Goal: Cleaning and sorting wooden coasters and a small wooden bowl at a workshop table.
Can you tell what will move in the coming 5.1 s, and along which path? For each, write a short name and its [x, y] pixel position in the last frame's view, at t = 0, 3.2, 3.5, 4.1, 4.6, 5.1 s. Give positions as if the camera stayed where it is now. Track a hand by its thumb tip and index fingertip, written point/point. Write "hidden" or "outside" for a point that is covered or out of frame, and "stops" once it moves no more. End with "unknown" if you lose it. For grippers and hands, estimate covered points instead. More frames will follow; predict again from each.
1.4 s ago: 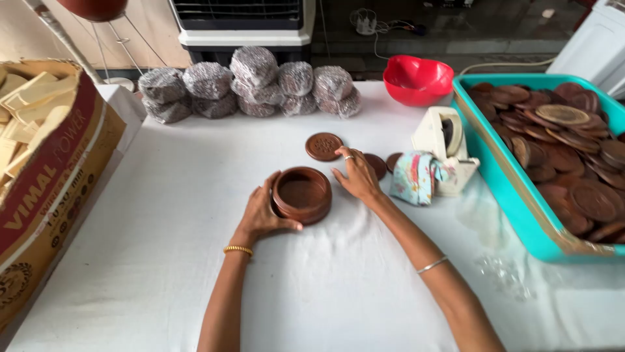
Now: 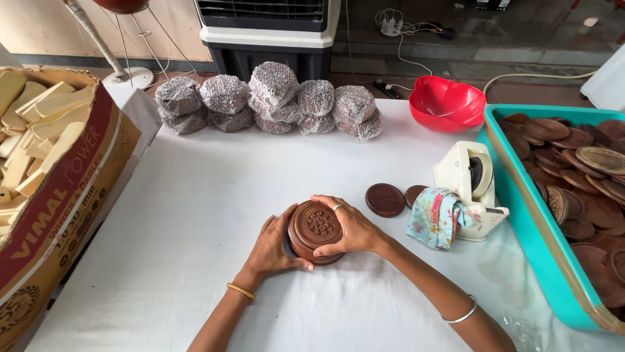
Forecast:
round wooden bowl: [314, 240] [311, 239] [325, 231] [330, 233] [329, 231] [322, 233]
brown coaster with carved flower centre: [318, 224] [349, 173] stops
dark patterned wooden coaster: hidden [559, 151] [401, 184] [330, 224] [330, 230] [330, 230]
right hand: [318, 256]/[314, 199] [581, 151]/[585, 148] [429, 187]/[430, 170] [350, 225]/[354, 214] [355, 220]/[356, 206] [577, 163]/[581, 153]

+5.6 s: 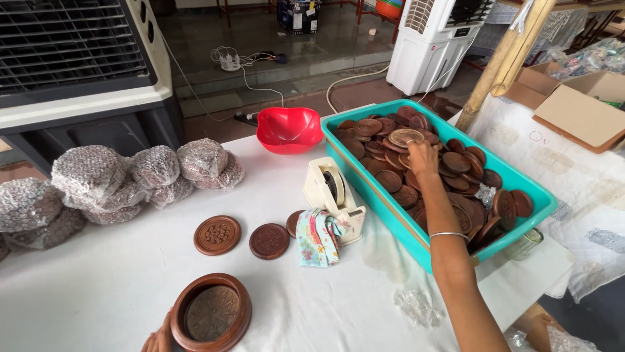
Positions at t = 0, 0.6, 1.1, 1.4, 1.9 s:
pale-rimmed carved wooden coaster: [405, 138] [388, 121] [167, 345] [160, 343] [168, 339]
left hand: [221, 333]/[179, 299] [224, 346]/[181, 299] outside/[172, 303] stops
right hand: [409, 156]/[404, 140] [397, 126]/[395, 121] [245, 301]/[231, 302] [252, 306]/[230, 305] [214, 344]/[195, 270]

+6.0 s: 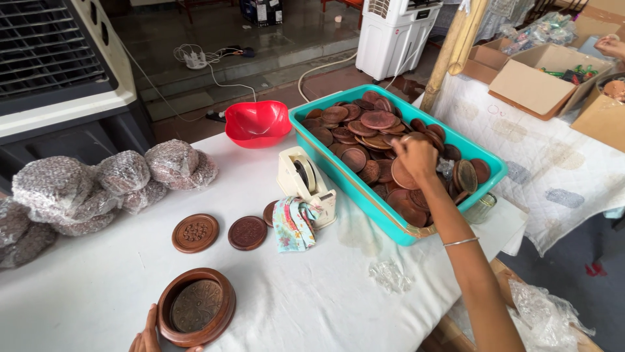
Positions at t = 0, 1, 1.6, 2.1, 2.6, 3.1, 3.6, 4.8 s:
streaked wood-grain coaster: [405, 173] [228, 295] [194, 294] [190, 302] [186, 299] [197, 292] [133, 278] [113, 306]
reddish engraved wooden coaster: hidden hidden [270, 302] [272, 299] [282, 265] [243, 259] [204, 281] [189, 301]
left hand: [198, 337]/[155, 305] [200, 350]/[146, 305] [200, 348]/[146, 303] outside/[163, 303] [203, 343]/[159, 294] [217, 305]/[191, 263] [125, 288]/[124, 278] [137, 304]/[127, 304]
right hand: [399, 138]/[404, 144] [272, 278]/[240, 283] [247, 292]/[211, 293] [221, 295]/[238, 279] [248, 256]/[257, 252] [236, 244]/[239, 229] [211, 261]/[211, 249] [376, 151]/[396, 151]

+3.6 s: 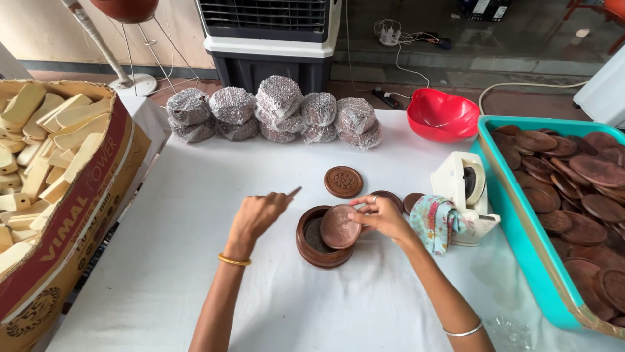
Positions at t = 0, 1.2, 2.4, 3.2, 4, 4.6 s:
streaked wood-grain coaster: [291, 195] [254, 208] [256, 213] [256, 209] [261, 207] [273, 202]
reddish engraved wooden coaster: [340, 227] [316, 233] stops
plain rimmed wooden coaster: hidden hidden hidden hidden [575, 191] [422, 224]
left hand: [284, 199]/[286, 192] [267, 216]/[262, 211] [257, 213]/[252, 207] [266, 225]/[262, 219] [270, 221]/[265, 217] [284, 217]/[278, 213]
right hand: [351, 214]/[351, 205] [557, 197]/[583, 209] [521, 215]/[513, 193] [505, 192]/[502, 172] [607, 181]/[607, 177] [438, 205]/[435, 194]

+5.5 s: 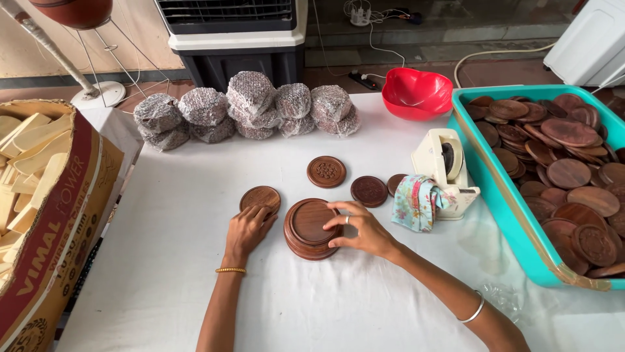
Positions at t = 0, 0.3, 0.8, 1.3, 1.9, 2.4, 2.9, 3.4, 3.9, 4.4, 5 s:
streaked wood-grain coaster: [260, 202] [261, 202] [257, 195] [398, 257] [399, 246] [401, 240] [408, 241] stops
plain rimmed wooden coaster: [315, 222] [335, 231] [383, 261] [404, 240] hidden hidden hidden hidden hidden hidden hidden
small smooth wooden coaster: hidden hidden hidden hidden hidden hidden hidden [532, 142] [506, 151] stops
left hand: [276, 215]/[268, 212] [276, 217]/[268, 212] [256, 208]/[254, 203] [384, 287]/[391, 279] [382, 277]/[391, 271] [395, 275]/[392, 242] [395, 276]/[384, 226] [392, 275]/[382, 232] [391, 274]/[381, 233] [397, 273]/[387, 230] [398, 273]/[387, 231]
right hand: [330, 244]/[328, 225] [355, 251]/[354, 244] [404, 283]/[402, 275] [439, 253]/[444, 250] [583, 109]/[585, 113] [497, 176]/[482, 148] [520, 151]/[535, 145] [533, 137]/[539, 135] [507, 169]/[516, 161] [518, 165]/[526, 163] [556, 129]/[554, 133]

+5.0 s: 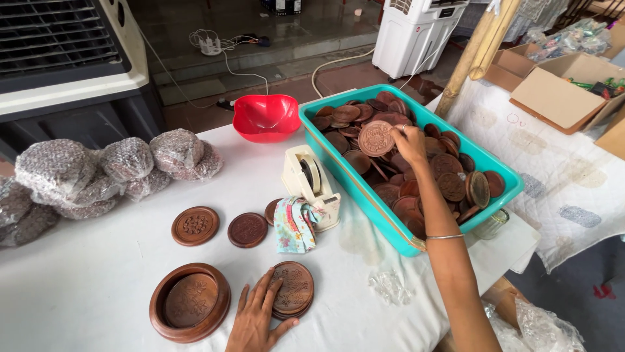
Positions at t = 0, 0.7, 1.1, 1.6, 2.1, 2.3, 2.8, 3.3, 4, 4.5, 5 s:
ornately carved wooden coaster: [376, 138] [225, 282] [192, 299] [193, 301] [193, 301] [193, 301] [193, 301] [193, 301] [193, 301] [193, 301] hidden
reddish carved wooden coaster: hidden hidden hidden hidden hidden hidden [367, 133] [367, 133] [371, 139] [359, 132] [198, 294]
right hand: [391, 129]/[392, 131] [241, 252]/[243, 252] [208, 276]/[226, 276] [285, 193]/[296, 194] [405, 135]/[415, 118] [388, 147]/[393, 129] [383, 151]/[377, 150] [385, 154]/[398, 146] [369, 146]/[387, 142] [350, 132]/[359, 122] [217, 270]/[217, 259]

